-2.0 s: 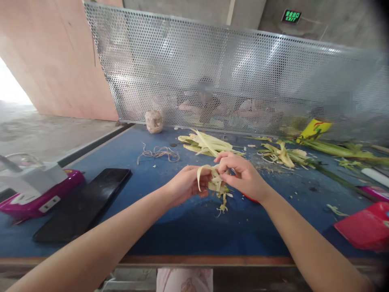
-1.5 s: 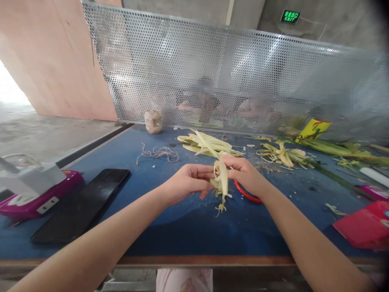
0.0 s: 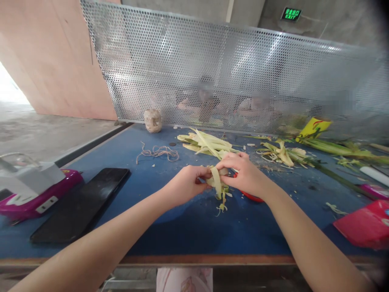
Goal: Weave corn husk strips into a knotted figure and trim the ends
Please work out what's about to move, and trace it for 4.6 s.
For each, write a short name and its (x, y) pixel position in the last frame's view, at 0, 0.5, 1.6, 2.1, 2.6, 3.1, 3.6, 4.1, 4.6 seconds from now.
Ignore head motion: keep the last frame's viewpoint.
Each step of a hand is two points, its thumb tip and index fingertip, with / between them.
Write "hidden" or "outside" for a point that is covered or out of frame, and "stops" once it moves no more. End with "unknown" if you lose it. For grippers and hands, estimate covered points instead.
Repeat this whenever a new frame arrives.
knotted corn husk strips: (216, 176) (213, 173) (214, 157) (214, 161) (219, 160) (228, 156) (220, 165) (216, 163) (208, 165)
left hand: (208, 187)/(219, 184) (212, 184)/(222, 165) (212, 172)/(210, 151) (210, 172)/(180, 132) (214, 174)/(181, 133) (218, 187)/(190, 145) (221, 182)/(203, 144) (213, 161)/(209, 150) (208, 159)/(194, 144)
right hand: (219, 176)/(216, 175) (218, 174)/(217, 175) (210, 174)/(210, 163) (208, 175)/(206, 166) (212, 170)/(210, 161) (222, 159)/(220, 156) (216, 171)/(210, 166) (210, 178)/(203, 169) (212, 170)/(208, 168)

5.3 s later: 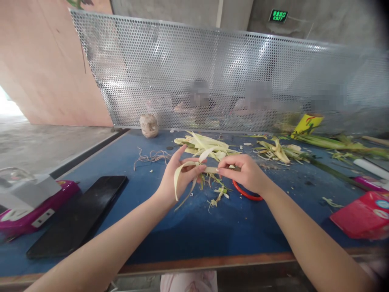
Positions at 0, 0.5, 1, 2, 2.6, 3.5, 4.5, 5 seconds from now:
knotted corn husk strips: (202, 166) (208, 170) (214, 171) (207, 172) (214, 166) (218, 161) (213, 168) (208, 166)
left hand: (207, 166)/(188, 145) (214, 172)/(201, 153) (215, 173)/(207, 157) (204, 168)/(191, 140) (210, 171)/(187, 144) (218, 182)/(197, 148) (204, 164)/(207, 152) (205, 173)/(199, 144)
right hand: (217, 170)/(221, 178) (212, 168)/(210, 169) (221, 154)/(220, 158) (204, 180)/(198, 174) (210, 165)/(211, 172) (216, 162)/(217, 162) (210, 176)/(209, 181) (211, 170)/(204, 165)

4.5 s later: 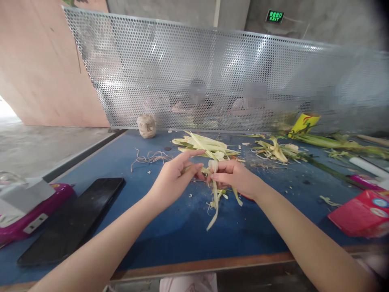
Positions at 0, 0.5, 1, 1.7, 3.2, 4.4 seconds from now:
knotted corn husk strips: (211, 169) (206, 167) (202, 171) (203, 169) (202, 170) (203, 174)
left hand: (203, 165)/(205, 153) (204, 174)/(198, 145) (209, 174)/(189, 141) (204, 165)/(188, 150) (207, 179)/(177, 144) (203, 180)/(182, 148)
right hand: (209, 177)/(208, 182) (210, 171)/(203, 166) (210, 173)/(209, 162) (212, 169)/(204, 164) (204, 178)/(197, 167) (204, 175)/(206, 175)

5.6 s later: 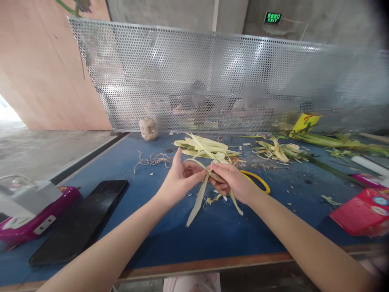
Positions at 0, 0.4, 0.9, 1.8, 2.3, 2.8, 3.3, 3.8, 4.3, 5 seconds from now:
left hand: (207, 173)/(179, 147) (211, 182)/(186, 149) (212, 182)/(183, 147) (212, 176)/(197, 153) (209, 174)/(185, 145) (206, 171)/(180, 139) (203, 168)/(181, 146) (203, 165)/(187, 145) (204, 166)/(191, 150) (202, 169)/(191, 151)
right hand: (208, 166)/(209, 179) (205, 177)/(204, 175) (210, 165)/(201, 170) (211, 166)/(209, 170) (207, 171)/(203, 171) (211, 176)/(218, 179) (215, 167)/(213, 166) (215, 171)/(206, 166) (208, 183)/(205, 184) (211, 171)/(211, 175)

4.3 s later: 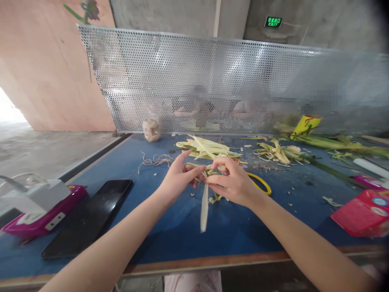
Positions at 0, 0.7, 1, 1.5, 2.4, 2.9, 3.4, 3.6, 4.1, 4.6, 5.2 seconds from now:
left hand: (207, 166)/(194, 151) (205, 169)/(194, 152) (208, 172)/(191, 148) (204, 174)/(194, 146) (205, 172)/(188, 147) (206, 173)/(189, 151) (210, 180)/(198, 153) (212, 183)/(199, 155) (214, 188)/(203, 158) (214, 183)/(202, 159) (208, 178)/(188, 153)
right hand: (211, 182)/(207, 184) (213, 171)/(213, 175) (213, 165)/(216, 171) (212, 166)/(221, 171) (213, 168)/(217, 169) (208, 187)/(207, 181) (212, 175)/(210, 179) (212, 172)/(211, 177) (211, 170)/(220, 181) (209, 174)/(214, 179) (214, 178)/(215, 181)

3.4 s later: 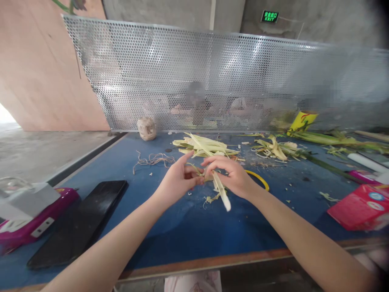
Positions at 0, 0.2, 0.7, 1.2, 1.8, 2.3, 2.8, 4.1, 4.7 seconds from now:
left hand: (207, 179)/(194, 152) (209, 182)/(196, 153) (211, 188)/(200, 156) (211, 182)/(199, 158) (205, 177)/(184, 152) (206, 182)/(194, 154) (208, 177)/(190, 153) (209, 179)/(189, 157) (205, 179)/(191, 158)
right hand: (210, 174)/(207, 178) (209, 171)/(208, 176) (208, 169)/(217, 180) (206, 173)/(211, 178) (212, 177)/(212, 180) (206, 175)/(208, 176) (210, 170)/(208, 167) (210, 177)/(210, 177) (207, 180)/(206, 183)

